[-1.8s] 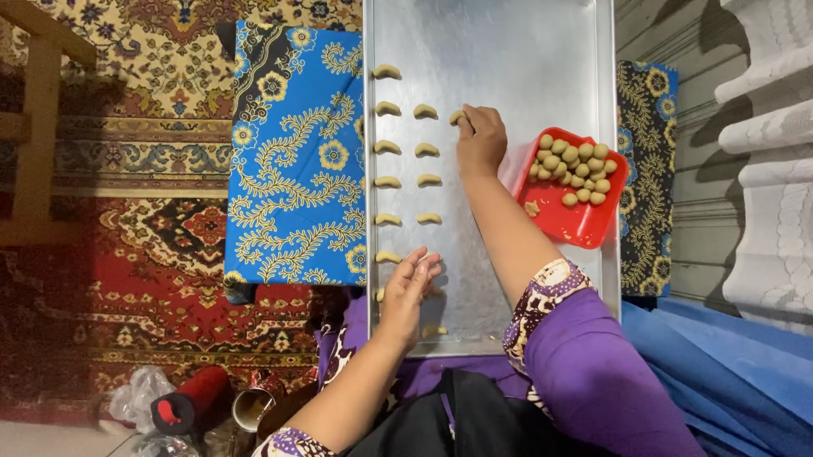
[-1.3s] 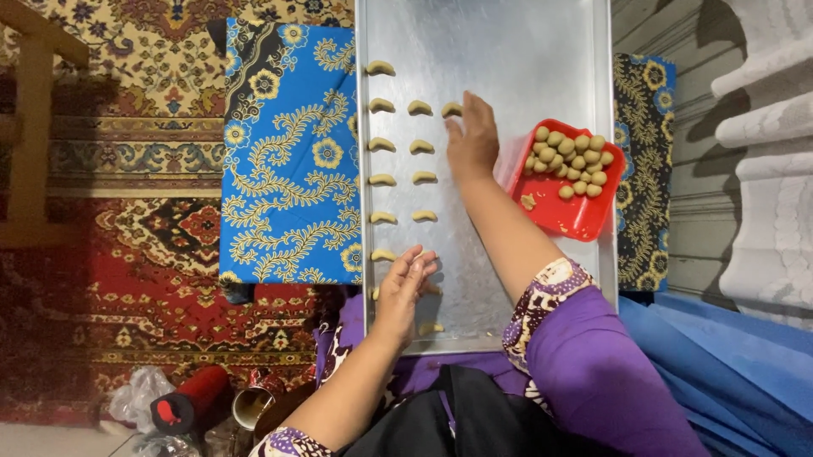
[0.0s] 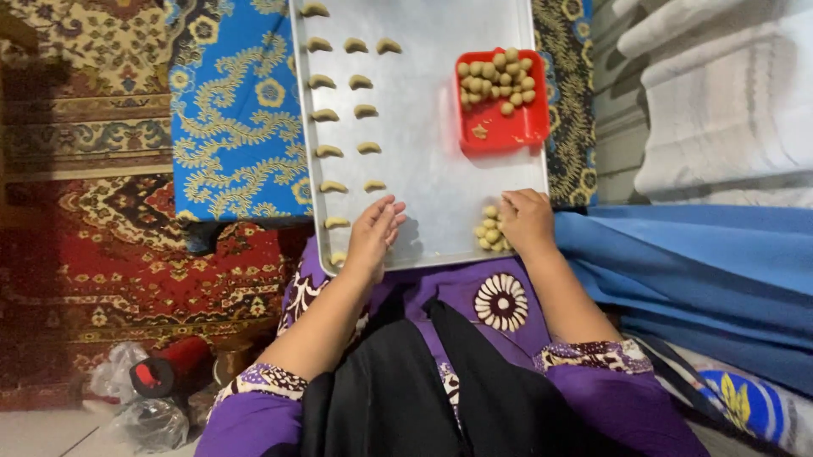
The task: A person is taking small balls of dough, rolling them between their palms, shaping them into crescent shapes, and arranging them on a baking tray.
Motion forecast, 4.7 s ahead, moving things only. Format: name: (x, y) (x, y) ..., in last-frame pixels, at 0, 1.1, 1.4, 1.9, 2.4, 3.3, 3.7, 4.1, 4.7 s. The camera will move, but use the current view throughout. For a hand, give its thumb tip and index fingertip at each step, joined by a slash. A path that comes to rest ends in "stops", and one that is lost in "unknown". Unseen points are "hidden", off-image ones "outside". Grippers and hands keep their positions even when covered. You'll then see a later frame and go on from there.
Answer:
left hand: (390, 205)/(392, 196) (354, 211)/(418, 206) (363, 210)/(436, 191) (355, 223)/(423, 206) (371, 227)/(416, 199) (378, 210)/(434, 208) (385, 215)/(430, 208) (402, 220)/(434, 232) (380, 212)/(422, 218)
right hand: (499, 201)/(502, 192) (383, 322)/(394, 225) (370, 311)/(396, 215) (395, 239)/(438, 177) (378, 306)/(411, 212) (386, 253)/(414, 188) (392, 249)/(418, 185) (378, 264)/(412, 186) (371, 296)/(400, 210)

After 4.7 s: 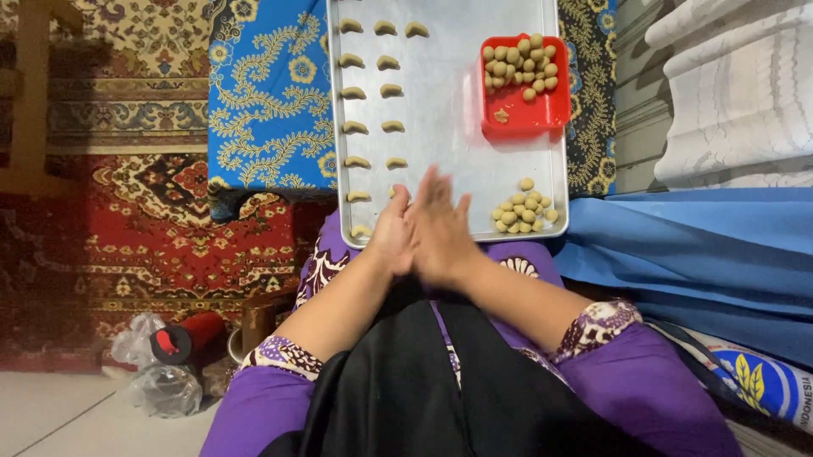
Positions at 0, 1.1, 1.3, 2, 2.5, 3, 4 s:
left hand: (404, 181)/(445, 190) (377, 185)/(442, 189) (388, 245)/(438, 181) (385, 184)/(454, 191) (394, 179)/(471, 192) (379, 254)/(418, 176) (375, 181)/(449, 174)
right hand: (391, 260)/(424, 178) (394, 267)/(424, 183) (395, 232)/(440, 159) (424, 202)/(450, 151) (401, 239)/(432, 163) (393, 238)/(427, 167) (390, 246)/(432, 166)

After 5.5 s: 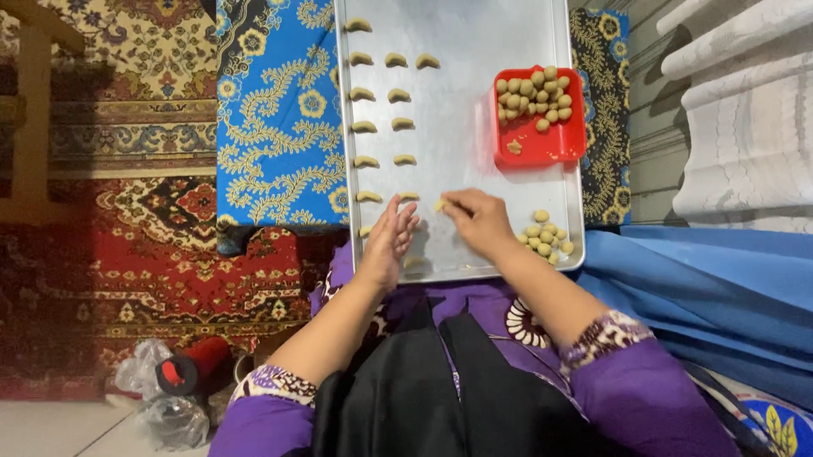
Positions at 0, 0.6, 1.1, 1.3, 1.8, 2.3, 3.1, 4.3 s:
small piece of dough: (441, 204) (432, 98) (426, 88) (425, 89) (427, 89) (429, 96) stops
left hand: (392, 208)/(396, 195) (391, 208)/(395, 201) (391, 208)/(397, 205) (392, 209)/(397, 204) (395, 211)/(400, 204) (405, 216)/(407, 208) (428, 220)/(435, 214) (417, 219)/(441, 234)
right hand: (443, 208)/(441, 199) (433, 106)/(435, 93) (426, 97)/(429, 82) (426, 98)/(429, 79) (426, 100)/(434, 74) (440, 156)/(454, 131) (492, 225)/(500, 211) (408, 298)/(439, 218)

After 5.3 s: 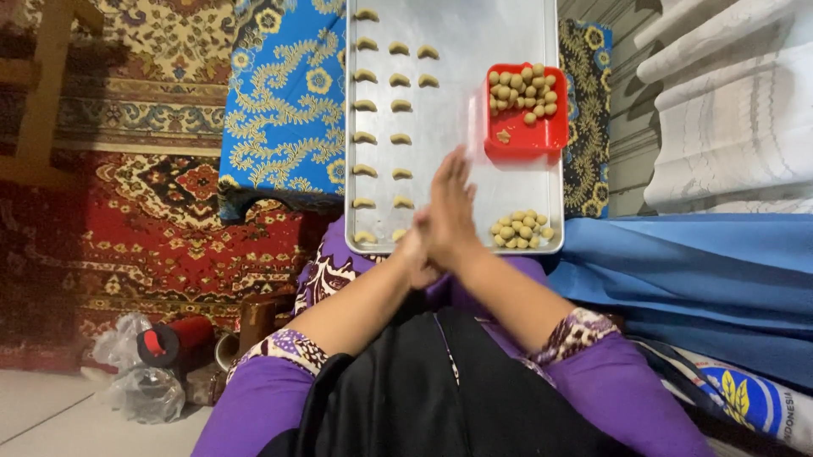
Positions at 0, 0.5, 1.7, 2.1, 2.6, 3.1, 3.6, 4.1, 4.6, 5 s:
left hand: (418, 195)/(450, 198) (421, 197)/(449, 204) (387, 178)/(458, 188) (386, 187)/(455, 189) (399, 201)/(459, 185) (389, 241)/(426, 185) (383, 185)/(446, 195) (389, 180)/(456, 203) (384, 172)/(447, 195) (384, 179)/(443, 197)
right hand: (411, 226)/(446, 162) (395, 262)/(424, 191) (413, 225)/(446, 166) (406, 223)/(451, 166) (403, 216)/(447, 158) (408, 235)/(432, 174) (415, 226)/(438, 172) (408, 212)/(449, 157) (389, 247)/(423, 174) (396, 233)/(423, 170)

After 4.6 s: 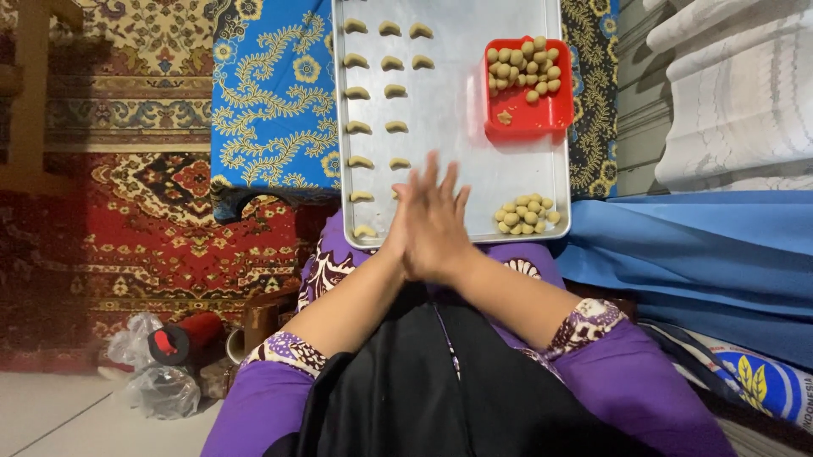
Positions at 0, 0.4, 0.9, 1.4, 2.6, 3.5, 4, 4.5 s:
small piece of dough: hidden hidden hidden hidden hidden hidden (426, 190) (428, 107)
left hand: (378, 169)/(445, 190) (379, 176)/(442, 193) (379, 168)/(443, 173) (382, 182)/(443, 174) (379, 180)/(450, 178) (409, 172)/(408, 164) (389, 164)/(394, 156) (391, 170)/(393, 165)
right hand: (388, 246)/(420, 167) (394, 230)/(420, 163) (395, 249)/(412, 177) (416, 199)/(448, 152) (393, 227)/(438, 156) (420, 233)/(419, 229) (426, 192)/(426, 183) (426, 110)/(429, 98)

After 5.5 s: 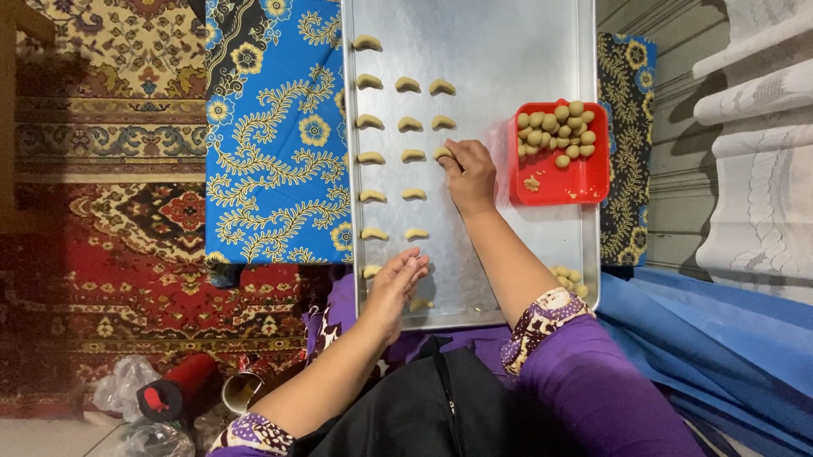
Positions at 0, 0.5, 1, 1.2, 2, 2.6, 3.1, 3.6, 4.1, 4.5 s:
small piece of dough: hidden hidden hidden hidden (536, 265) (450, 290) hidden hidden hidden hidden
left hand: (413, 259)/(416, 249) (414, 260)/(417, 249) (414, 257)/(414, 245) (414, 256)/(414, 243) (412, 256)/(416, 246) (403, 254)/(429, 252) (370, 254)/(432, 256) (383, 260)/(426, 241) (381, 258)/(417, 247) (373, 252)/(414, 240)
right hand: (438, 157)/(444, 143) (437, 156)/(445, 142) (443, 183)/(470, 156) (448, 210)/(471, 183) (522, 268)/(537, 259) (449, 289)/(453, 282) (364, 317)/(368, 256) (388, 305)/(416, 227) (369, 322)/(398, 249) (378, 319)/(391, 267)

